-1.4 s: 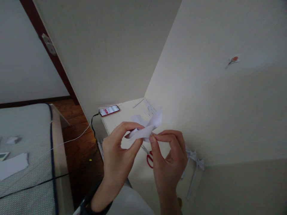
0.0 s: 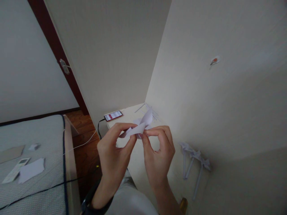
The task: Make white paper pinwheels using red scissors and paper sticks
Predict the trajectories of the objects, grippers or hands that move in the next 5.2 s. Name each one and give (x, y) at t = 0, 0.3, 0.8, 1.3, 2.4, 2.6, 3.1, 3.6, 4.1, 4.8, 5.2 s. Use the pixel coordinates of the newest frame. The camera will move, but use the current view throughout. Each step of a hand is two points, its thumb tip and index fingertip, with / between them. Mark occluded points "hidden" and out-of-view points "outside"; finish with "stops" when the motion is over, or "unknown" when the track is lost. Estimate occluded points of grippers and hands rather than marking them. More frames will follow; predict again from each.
white paper pinwheel head: (140, 127) (140, 128) (139, 128) (140, 126) (140, 125) (140, 126) (140, 125) (138, 124) (142, 128) (143, 130) (147, 129)
small white-headed pin: (144, 131) (143, 134) (143, 133) (144, 135) (143, 134) (143, 135) (141, 135) (138, 136) (139, 137) (141, 137) hidden
left hand: (134, 132)/(137, 128) (132, 133)/(135, 130) (133, 133)/(136, 129) (135, 131)/(136, 127) (137, 130)/(137, 126) (137, 129)/(137, 126) (137, 129)/(136, 127) (138, 129)/(135, 129) (139, 130)/(136, 127) (139, 131)/(137, 128) (145, 131)/(143, 127)
right hand: (145, 131)/(145, 138) (142, 131)/(143, 143) (142, 130)/(143, 140) (142, 130)/(142, 137) (144, 129)/(141, 136) (144, 129)/(140, 136) (142, 129)/(137, 134) (137, 134)/(131, 130) (136, 138)/(148, 122) (137, 139)/(140, 132) (143, 133)/(146, 130)

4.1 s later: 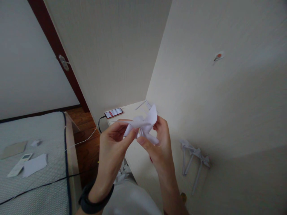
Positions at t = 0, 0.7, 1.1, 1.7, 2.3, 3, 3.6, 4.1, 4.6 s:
white paper pinwheel head: (142, 125) (143, 127) (147, 126) (147, 117) (137, 114) (137, 114) (136, 110) (137, 117) (141, 128)
left hand: (139, 127)/(137, 124) (140, 128)/(138, 125) (145, 128)/(143, 124) (148, 118)/(145, 114) (125, 115)/(124, 112) (125, 113)/(124, 111) (134, 110)/(135, 110) (136, 116)/(135, 116) (140, 128)/(139, 128)
right hand: (136, 135)/(149, 119) (137, 136)/(141, 129) (144, 130)/(146, 127) (147, 119)/(147, 117) (136, 113)/(136, 115) (136, 113)/(136, 115) (136, 110)/(136, 112) (136, 117)/(137, 119) (140, 131)/(142, 128)

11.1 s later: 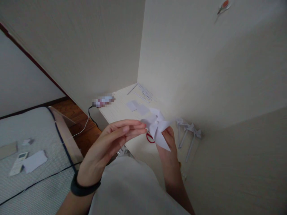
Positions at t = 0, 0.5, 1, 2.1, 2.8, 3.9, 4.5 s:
white paper pinwheel head: (157, 123) (167, 127) (152, 133) (146, 135) (143, 126) (123, 110) (111, 106)
small white-headed pin: (157, 121) (168, 126) (151, 132) (142, 136) (140, 126) hidden hidden
left hand: (134, 129)/(138, 126) (138, 128)/(139, 127) (140, 132)/(147, 129) (146, 138)/(146, 131) (144, 127)/(144, 125) (123, 108)/(125, 111) (108, 105)/(111, 107)
right hand: (157, 126)/(156, 122) (157, 127)/(157, 122) (150, 132)/(151, 130) (149, 133)/(148, 129) (154, 119)/(149, 122) (145, 97)/(146, 97) (148, 93)/(150, 93)

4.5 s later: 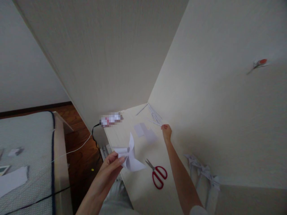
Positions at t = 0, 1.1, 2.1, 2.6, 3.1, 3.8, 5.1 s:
white paper pinwheel head: (128, 155) outside outside outside outside outside outside
rolled white paper stick: (157, 125) outside outside outside outside outside hidden
left hand: (126, 156)/(127, 154) outside outside outside outside outside outside
right hand: (162, 123)/(163, 122) outside outside outside outside outside outside

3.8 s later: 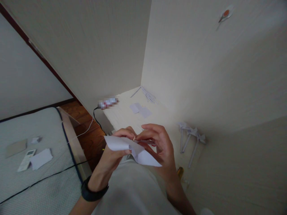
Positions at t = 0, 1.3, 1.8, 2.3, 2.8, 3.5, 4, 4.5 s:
white paper pinwheel head: (132, 149) (126, 126) (127, 127) (123, 125) (123, 125) (122, 124) (128, 127) (135, 132)
small white-headed pin: hidden hidden hidden hidden (124, 126) (124, 127) (124, 128) (132, 130)
rolled white paper stick: (136, 142) hidden hidden (142, 151) (142, 150) (137, 143) (138, 132) hidden
left hand: (133, 151)/(130, 140) (125, 131)/(122, 126) (124, 131)/(122, 126) (123, 127)/(121, 124) (112, 122)/(119, 121) (120, 127)/(119, 126) (123, 128)/(123, 129) (131, 131)/(131, 133)
right hand: (138, 143)/(143, 127) (135, 140)/(137, 132) (135, 141)/(136, 134) (133, 142)/(133, 136) (134, 141)/(134, 137) (135, 140)/(135, 137) (139, 134)/(137, 132) (140, 132)/(140, 132)

